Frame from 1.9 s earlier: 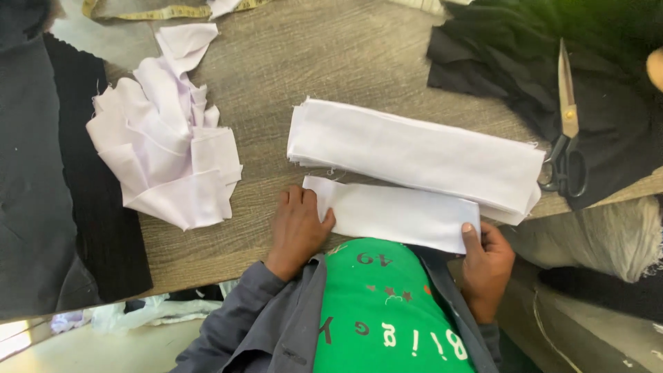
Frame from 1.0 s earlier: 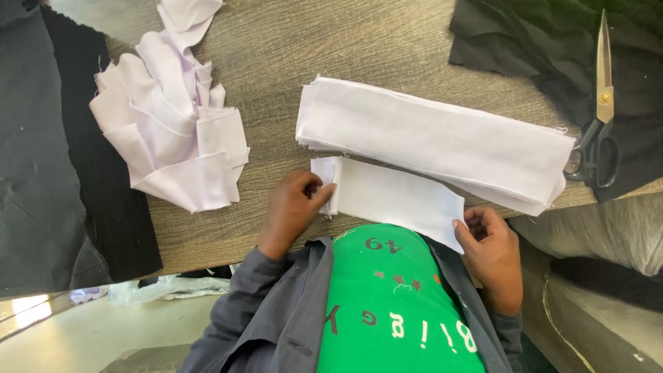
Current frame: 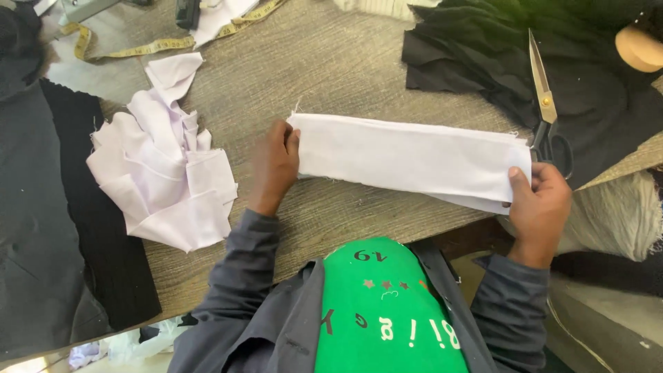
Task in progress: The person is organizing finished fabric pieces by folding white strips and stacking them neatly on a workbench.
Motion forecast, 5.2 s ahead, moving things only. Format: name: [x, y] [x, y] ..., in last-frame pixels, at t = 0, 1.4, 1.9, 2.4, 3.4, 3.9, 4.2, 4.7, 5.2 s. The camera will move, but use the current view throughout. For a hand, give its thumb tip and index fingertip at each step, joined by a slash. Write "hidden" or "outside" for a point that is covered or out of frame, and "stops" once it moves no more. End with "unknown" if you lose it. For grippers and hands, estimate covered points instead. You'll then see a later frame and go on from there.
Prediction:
white fabric strip: [410, 157] [382, 150] [382, 150] [382, 150] hidden hidden hidden hidden hidden
white fabric strip: hidden [153, 192] [360, 234] [447, 217] [399, 145] stops
white fabric strip: hidden hidden hidden hidden [156, 165] [156, 159] [138, 168] [281, 192] [415, 206]
left hand: [296, 132]/[290, 140] [195, 203]/[187, 207] [358, 246]/[361, 226] [315, 223]/[314, 216] [227, 154]/[202, 149] [212, 181]/[209, 181] [224, 176]/[221, 168] [330, 223]/[333, 191] [302, 218]/[304, 200]

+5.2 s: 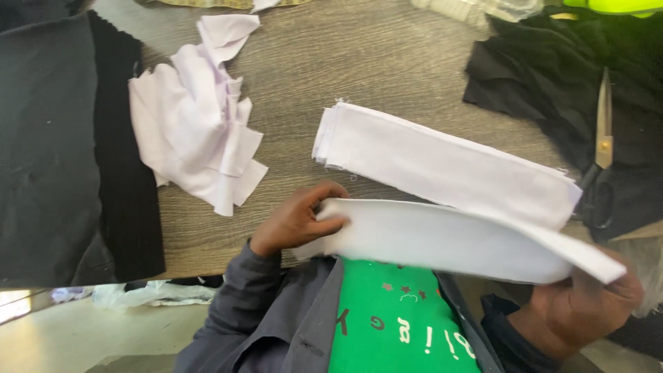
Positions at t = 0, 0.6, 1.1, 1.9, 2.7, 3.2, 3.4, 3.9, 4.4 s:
white fabric strip: [466, 240] [476, 175] [459, 164] [448, 168] [448, 168] [448, 168] [448, 168] hidden hidden
white fabric strip: hidden hidden hidden [190, 137] [357, 186] [475, 269] [485, 248] [457, 168] [461, 166]
left hand: [341, 224]/[346, 206] [353, 122]/[354, 126] [349, 117]/[337, 125] [228, 172]/[215, 151] [367, 234]/[381, 220] [364, 226]/[373, 227] [355, 222]/[360, 216] [352, 114]/[338, 121] [352, 104]/[346, 113]
right hand: [588, 252]/[574, 262] [589, 219]/[568, 235] [570, 211]/[564, 215] [487, 192]/[532, 167] [381, 245]/[382, 204] [532, 290]/[519, 289] [635, 253]/[639, 265] [578, 205]/[572, 236] [583, 193]/[574, 202]

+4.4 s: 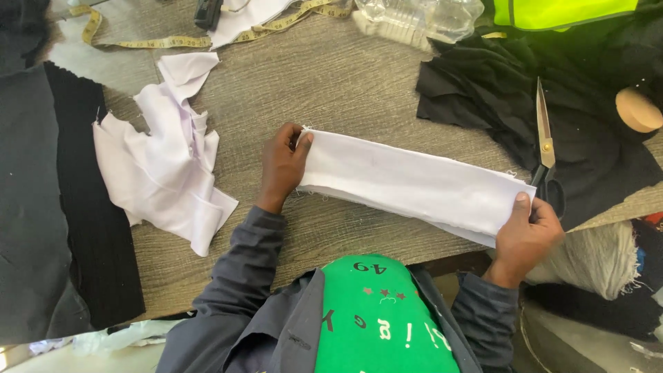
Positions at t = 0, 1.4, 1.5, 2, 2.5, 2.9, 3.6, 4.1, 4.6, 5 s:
white fabric strip: [414, 181] [399, 189] [399, 189] [399, 189] [399, 189] [399, 189] hidden hidden hidden hidden
white fabric strip: hidden [146, 184] [138, 184] [159, 211] [290, 260] [448, 224] [419, 182] [413, 183] stops
left hand: [309, 133]/[305, 141] [198, 208]/[196, 205] [186, 210]/[187, 231] [236, 239]/[248, 221] [286, 326]/[312, 233] [339, 252]/[328, 250] [319, 143]/[316, 143] [287, 150]/[282, 144] [207, 214]/[201, 209] [183, 216]/[172, 202]
right hand: [526, 195]/[521, 203] [499, 218]/[498, 206] [497, 223]/[486, 209] [353, 264]/[350, 229] [332, 265]/[328, 270] [490, 228]/[517, 199] [525, 221]/[515, 222] [539, 225]/[538, 219] [501, 220]/[494, 212] [394, 225]/[391, 221]

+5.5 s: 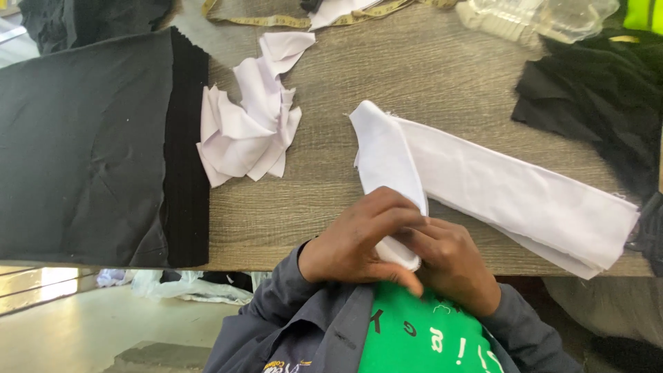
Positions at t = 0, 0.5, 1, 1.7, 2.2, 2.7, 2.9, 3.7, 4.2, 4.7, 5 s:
white fabric strip: [392, 181] [530, 235] [508, 187] [493, 184] [493, 184] [493, 184] [493, 184] [493, 184] [493, 184] [493, 184] hidden
white fabric strip: hidden hidden hidden hidden [228, 141] [230, 136] [265, 142] [389, 241] [501, 253] [520, 199] [509, 183]
white fabric strip: hidden hidden hidden hidden hidden hidden hidden [302, 164] [293, 177] stops
left hand: [415, 295]/[430, 224] [385, 208]/[391, 209] [412, 126]/[407, 115] [347, 124]/[345, 119] [268, 147]/[261, 142] [207, 152]/[209, 154] [305, 175]/[312, 180] [343, 201]/[337, 189] [381, 228]/[399, 221] [362, 155]/[367, 150] [381, 158]/[388, 157]
right hand: [395, 251]/[393, 235] outside [621, 239]/[605, 250] [629, 278]/[641, 265] unknown

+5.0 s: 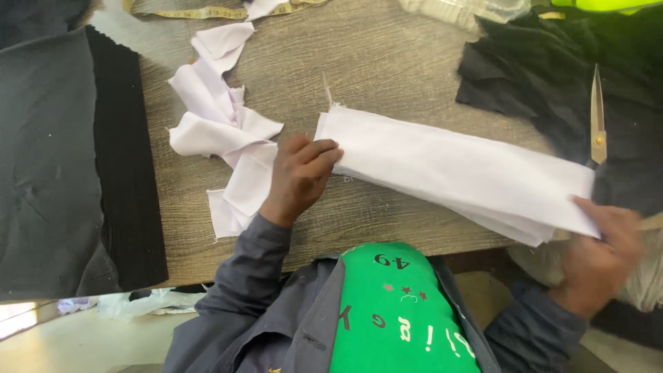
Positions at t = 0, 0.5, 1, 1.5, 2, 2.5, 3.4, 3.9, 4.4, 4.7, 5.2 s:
white fabric strip: [247, 181] [247, 181] [242, 174] [236, 160] [318, 241] [399, 215] [465, 245] [544, 230] [483, 160] [483, 153] [448, 169]
white fabric strip: [205, 137] [205, 137] [205, 137] [205, 137] [265, 195] [281, 175] [282, 143] stops
left hand: [334, 154]/[342, 152] [330, 155]/[338, 147] [267, 171]/[265, 162] [241, 179]/[242, 179] [314, 216]/[323, 223] [233, 150]/[230, 167] [408, 276]/[431, 240] [349, 203]/[342, 200] [349, 122]/[344, 126] [342, 121]/[339, 126] [297, 170]/[287, 178]
right hand: [583, 221]/[580, 202] [566, 222]/[554, 216] [565, 240]/[554, 243] [484, 217]/[479, 210] [368, 243]/[372, 174] [458, 179]/[462, 173] [503, 225]/[513, 189] [633, 258]/outside [570, 216]/[585, 212] [574, 216]/[583, 209] [604, 240]/[609, 228]

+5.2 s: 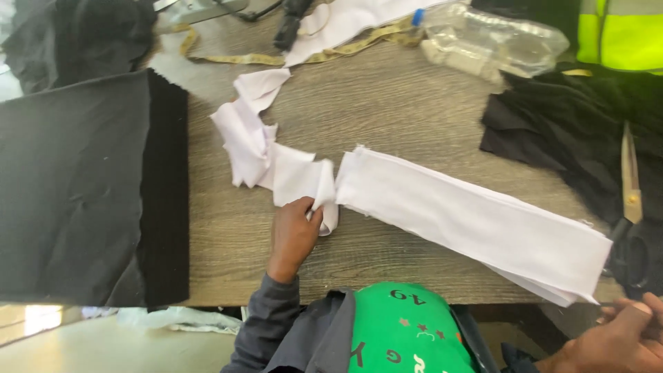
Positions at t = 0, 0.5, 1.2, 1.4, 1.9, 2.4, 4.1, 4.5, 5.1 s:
white fabric strip: [309, 186] [413, 280] [532, 289] [547, 300] [589, 326] [508, 252] [475, 217] stops
white fabric strip: [267, 166] [267, 166] [267, 166] [267, 166] [267, 166] [267, 166] [267, 166] [267, 164] [403, 292]
left hand: [320, 208]/[310, 215] [364, 284]/[377, 268] [398, 336]/[426, 290] [387, 298]/[408, 289] [419, 323]/[429, 306] [352, 201]/[347, 192] [325, 179]/[304, 164] [251, 183]/[253, 171] [410, 327]/[415, 242]
right hand: [639, 309]/[644, 297] [435, 280]/[420, 255] outside outside unknown

